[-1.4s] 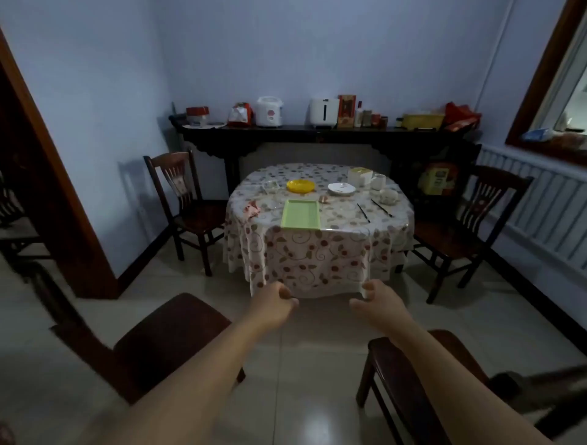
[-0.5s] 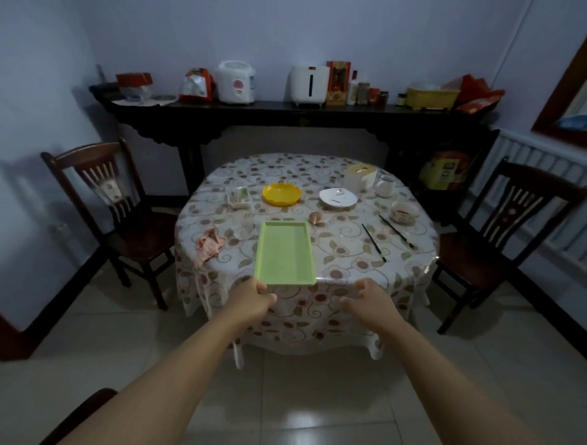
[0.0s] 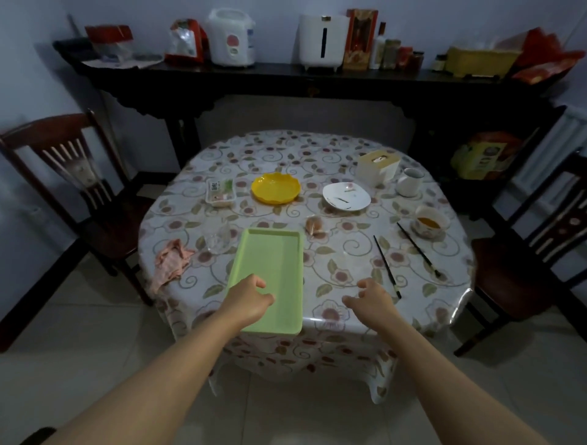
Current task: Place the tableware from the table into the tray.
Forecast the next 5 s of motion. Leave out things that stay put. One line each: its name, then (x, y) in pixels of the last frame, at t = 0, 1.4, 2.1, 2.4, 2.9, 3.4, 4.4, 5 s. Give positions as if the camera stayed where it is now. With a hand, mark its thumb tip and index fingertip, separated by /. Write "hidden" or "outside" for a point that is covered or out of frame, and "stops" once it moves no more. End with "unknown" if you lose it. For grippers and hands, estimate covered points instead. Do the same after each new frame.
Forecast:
pair of black chopsticks: (404, 260) (416, 246) (425, 240) (453, 222) (454, 230) (436, 222) (312, 244) (298, 244)
small bowl of brown soup: (429, 223) (429, 223) (429, 223) (429, 223) (428, 223) (406, 212) (268, 236) (258, 240)
left hand: (273, 292)/(264, 283) (364, 245)/(362, 243) (375, 236)/(374, 235) (407, 225)/(397, 218) (416, 219)/(411, 215) (393, 211)/(390, 207) (249, 240)/(249, 235) (246, 249)/(241, 245)
right hand: (343, 295)/(359, 281) (421, 252)/(418, 248) (433, 237)/(432, 236) (453, 222)/(455, 221) (459, 226)/(457, 229) (443, 221)/(440, 217) (311, 235)/(314, 240) (296, 230)/(294, 229)

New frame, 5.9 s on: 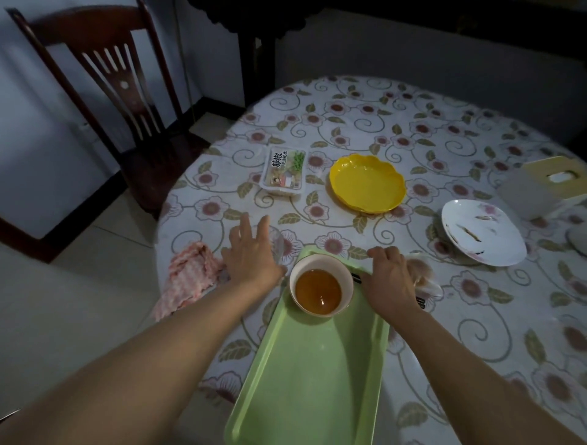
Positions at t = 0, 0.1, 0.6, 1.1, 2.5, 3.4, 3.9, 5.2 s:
clear drinking glass: (268, 248) (268, 248) (257, 284) (301, 347) hidden hidden hidden hidden
round snack in clear wrapper: (419, 273) (419, 273) (419, 273) (419, 273) (414, 271) (481, 243) (486, 243) (373, 190)
white floral plate: (483, 232) (483, 232) (483, 232) (483, 232) (483, 232) (483, 232) (478, 234) (367, 183)
left hand: (283, 266)/(262, 215) (280, 264)/(266, 216) (269, 296)/(252, 248) (316, 366)/(299, 303) (393, 281)/(389, 249) (408, 238)/(401, 212) (396, 228)/(382, 210) (335, 194)/(326, 192)
right hand: (369, 270)/(372, 253) (369, 274)/(372, 256) (374, 298)/(379, 279) (384, 323)/(392, 301) (426, 271)/(428, 259) (487, 234)/(506, 225) (504, 264)/(523, 261) (398, 198)/(409, 192)

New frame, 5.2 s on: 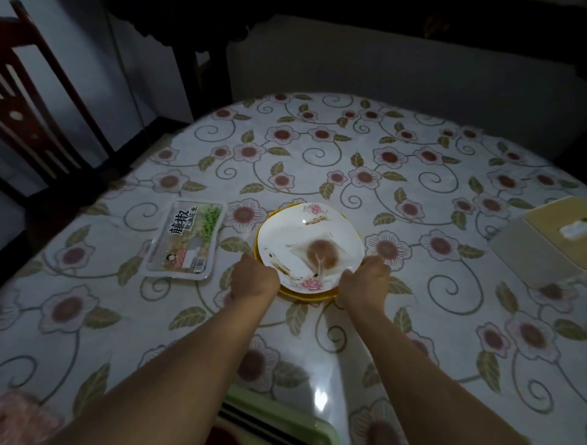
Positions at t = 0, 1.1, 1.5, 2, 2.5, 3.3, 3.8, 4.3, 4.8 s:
round snack in clear wrapper: (322, 254) (358, 355) outside outside outside outside outside outside outside
white floral plate: (310, 248) (334, 349) outside outside outside outside outside outside outside
yellow scalloped plate: (308, 254) (327, 335) outside outside outside outside outside outside outside
left hand: (262, 269)/(254, 262) (250, 383)/(246, 348) outside outside outside outside outside outside outside
right hand: (352, 272)/(368, 261) (423, 418)/(421, 385) outside outside outside outside outside outside outside

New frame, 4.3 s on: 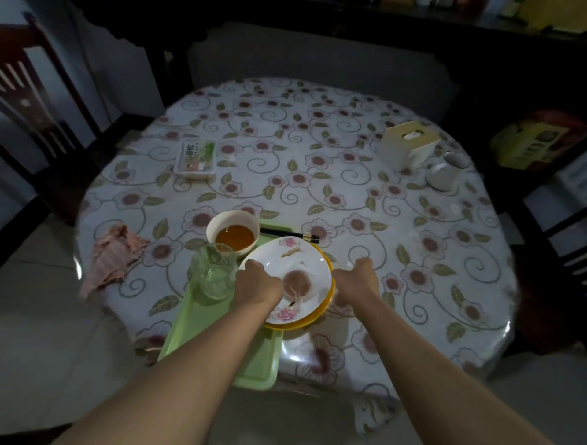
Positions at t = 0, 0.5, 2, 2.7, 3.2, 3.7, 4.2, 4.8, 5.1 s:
white mug with dark rim: (448, 172) (448, 172) (447, 172) (425, 192) (379, 229) (307, 274) (232, 321) (214, 319) (211, 321)
left hand: (270, 279)/(258, 262) (340, 227)/(326, 218) (396, 186)/(382, 172) (381, 194)/(364, 177) (331, 222)/(312, 199) (238, 273)/(223, 251) (162, 335)/(158, 308) (152, 314)/(165, 297) (158, 316)/(170, 297)
right hand: (337, 272)/(354, 265) (381, 233)/(401, 225) (439, 174)/(453, 153) (415, 197)/(432, 168) (364, 234)/(388, 195) (285, 289)/(317, 236) (201, 340)/(240, 281) (181, 332)/(219, 288) (177, 329)/(225, 286)

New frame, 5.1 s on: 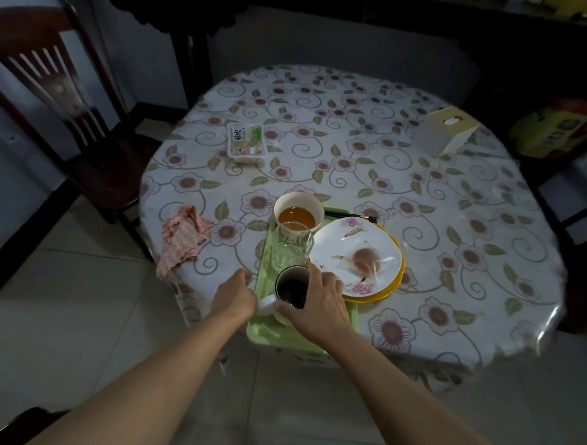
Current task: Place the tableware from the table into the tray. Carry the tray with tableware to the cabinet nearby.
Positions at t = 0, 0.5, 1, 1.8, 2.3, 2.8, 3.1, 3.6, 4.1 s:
green plastic tray: (305, 278) (305, 278) (311, 276) (319, 288) (340, 291) (346, 289) (343, 291) (337, 286) (340, 286)
small bowl of brown soup: (298, 215) (298, 215) (298, 215) (296, 224) (305, 235) (307, 237) (308, 237) (309, 241) (311, 246)
clear drinking glass: (291, 248) (291, 248) (291, 248) (297, 261) (324, 274) (330, 275) (331, 277) (333, 278) (334, 281)
round snack in clear wrapper: (365, 261) (365, 261) (365, 261) (374, 260) (390, 250) stops
white floral plate: (355, 256) (355, 256) (355, 256) (361, 258) (375, 252) stops
yellow scalloped plate: (360, 262) (360, 262) (360, 262) (365, 262) (378, 253) (379, 252) (381, 254) (383, 259) (385, 263)
white mug with dark rim: (293, 295) (296, 296) (296, 296) (314, 311) (357, 318) (367, 319) stops
left hand: (244, 290)/(249, 274) (246, 289)/(250, 275) (253, 286)/(257, 280) (272, 324)/(269, 309) (319, 343)/(321, 344) (321, 329)/(317, 324) (306, 309)/(308, 310) (274, 251)/(272, 257) (316, 210)/(306, 215)
right hand: (275, 300)/(309, 262) (347, 331)/(371, 317) (326, 341)/(357, 345) (345, 357)/(384, 350) (393, 346)/(432, 333) (406, 355)/(430, 340) (393, 360)/(423, 350) (395, 351)/(416, 343) (415, 323)/(411, 335)

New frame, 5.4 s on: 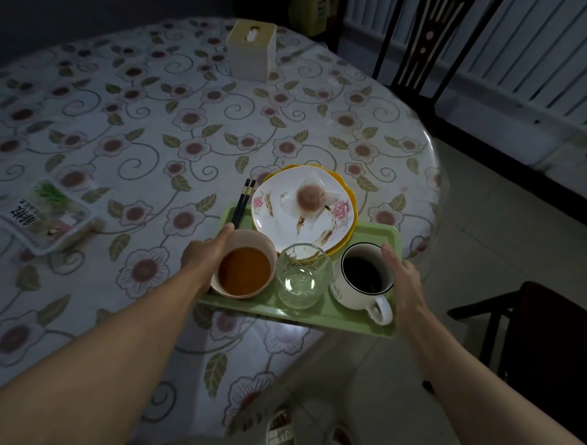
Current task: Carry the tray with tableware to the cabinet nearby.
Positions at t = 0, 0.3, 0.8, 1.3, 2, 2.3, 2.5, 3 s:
green plastic tray: (303, 273) (298, 266) (279, 245) (303, 268) outside hidden hidden hidden
pair of black chopsticks: (238, 213) (225, 208) (175, 194) (118, 276) hidden hidden hidden hidden
small bowl of brown soup: (243, 265) (234, 264) (205, 258) (207, 345) hidden hidden hidden hidden
clear drinking glass: (303, 276) (299, 271) (282, 248) (303, 271) outside hidden hidden hidden
round snack in clear wrapper: (311, 197) (300, 188) (264, 156) (235, 160) hidden hidden hidden hidden
white floral plate: (303, 208) (293, 200) (259, 171) (232, 185) hidden hidden hidden hidden
yellow scalloped plate: (307, 210) (297, 202) (264, 171) (241, 184) hidden hidden hidden hidden
white mug with dark rim: (362, 277) (360, 266) (349, 227) (375, 209) outside hidden hidden hidden
left hand: (229, 222)/(217, 243) (215, 218)/(202, 245) (165, 207)/(149, 239) (100, 297)/(102, 346) unknown
right hand: (384, 242)/(383, 255) (377, 228)/(375, 244) (363, 177)/(360, 204) (401, 132)/(354, 175) unknown

